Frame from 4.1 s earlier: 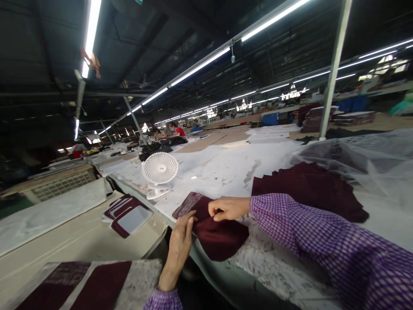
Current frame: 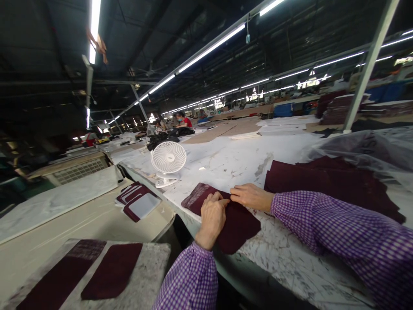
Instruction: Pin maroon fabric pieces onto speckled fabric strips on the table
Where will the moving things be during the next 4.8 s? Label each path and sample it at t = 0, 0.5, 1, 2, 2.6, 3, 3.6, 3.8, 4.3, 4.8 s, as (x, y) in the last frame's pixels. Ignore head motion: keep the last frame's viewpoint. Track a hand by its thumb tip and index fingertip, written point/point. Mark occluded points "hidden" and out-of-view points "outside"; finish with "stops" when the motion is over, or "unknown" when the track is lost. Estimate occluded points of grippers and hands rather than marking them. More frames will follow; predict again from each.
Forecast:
maroon fabric piece: (236, 226) (235, 226) (232, 225) (231, 226) (229, 227) (232, 224) (231, 224) (265, 194) (290, 191) hidden
maroon fabric piece: (198, 198) (198, 198) (198, 198) (198, 198) (198, 198) (198, 198) (198, 198) (198, 198) (198, 198) (212, 205)
left hand: (225, 202)/(231, 204) (222, 204)/(227, 203) (210, 210)/(215, 212) (202, 214)/(206, 216) (193, 211)/(198, 205) (202, 223)/(206, 216) (200, 222)/(202, 210) (199, 218)/(202, 213) (218, 211)/(221, 214) (212, 209)/(214, 210)
right hand: (236, 198)/(235, 201) (232, 200)/(227, 203) (234, 204)/(224, 207) (228, 209)/(209, 211) (223, 210)/(200, 211) (242, 202)/(224, 205) (236, 202)/(231, 201) (265, 173)/(258, 176) (256, 169)/(248, 171) (227, 190)/(214, 191)

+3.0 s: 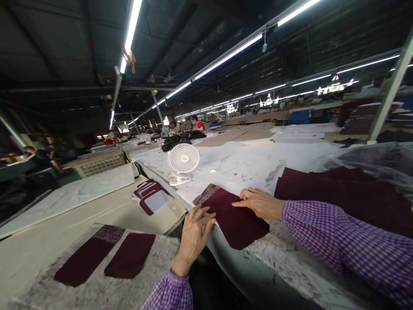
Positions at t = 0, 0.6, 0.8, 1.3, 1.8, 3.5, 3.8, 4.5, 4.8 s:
maroon fabric piece: (240, 224) (240, 224) (275, 198) (300, 197) hidden hidden hidden hidden hidden
maroon fabric piece: (216, 198) (216, 198) (216, 198) (216, 198) (226, 199) (175, 193) (167, 194) (256, 230) (255, 228)
left hand: (213, 219)/(217, 214) (210, 218)/(213, 208) (210, 215)/(213, 210) (228, 211)/(230, 213) (222, 208)/(224, 209) (165, 195)/(167, 193) (164, 192)/(166, 195) (237, 207)/(238, 202) (241, 207)/(245, 208)
right hand: (251, 204)/(234, 206) (245, 203)/(241, 202) (276, 178)/(269, 180) (267, 174)/(259, 175) (237, 191)/(224, 191) (224, 203)/(221, 197) (224, 201)/(220, 194) (248, 214)/(236, 202) (256, 199)/(251, 202)

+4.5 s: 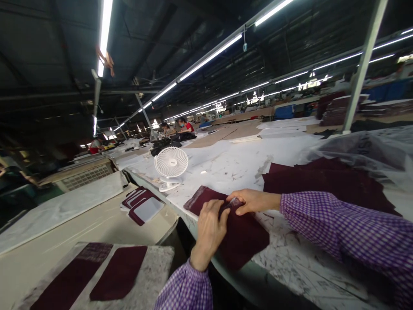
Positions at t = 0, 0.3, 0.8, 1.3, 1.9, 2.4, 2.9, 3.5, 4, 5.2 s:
left hand: (226, 208)/(228, 203) (231, 207)/(236, 208) (231, 207)/(235, 208) (231, 208)/(238, 211) (230, 208)/(239, 208) (230, 208)/(240, 207) (231, 209)/(241, 208) (217, 214)/(225, 214) (216, 216)/(221, 215) (206, 218)/(211, 220)
right hand: (239, 214)/(227, 203) (246, 198)/(242, 201) (241, 202)/(240, 205) (240, 203)/(242, 206) (243, 200)/(240, 203) (241, 203)/(242, 207) (242, 202)/(236, 205) (245, 209)/(235, 213) (241, 213)/(222, 215) (230, 215)/(211, 219)

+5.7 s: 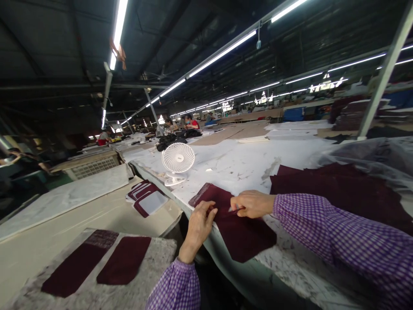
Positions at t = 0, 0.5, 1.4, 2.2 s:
maroon fabric piece: (244, 232) (300, 187) (300, 184) (300, 184)
maroon fabric piece: (214, 196) (214, 196) (212, 197) (147, 197)
left hand: (215, 209)/(217, 204) (230, 207)/(229, 205) (216, 197)/(214, 205) (132, 199)/(133, 197)
right hand: (241, 214)/(236, 212) (296, 168)/(290, 164) (222, 186)/(217, 183) (220, 200)/(218, 200)

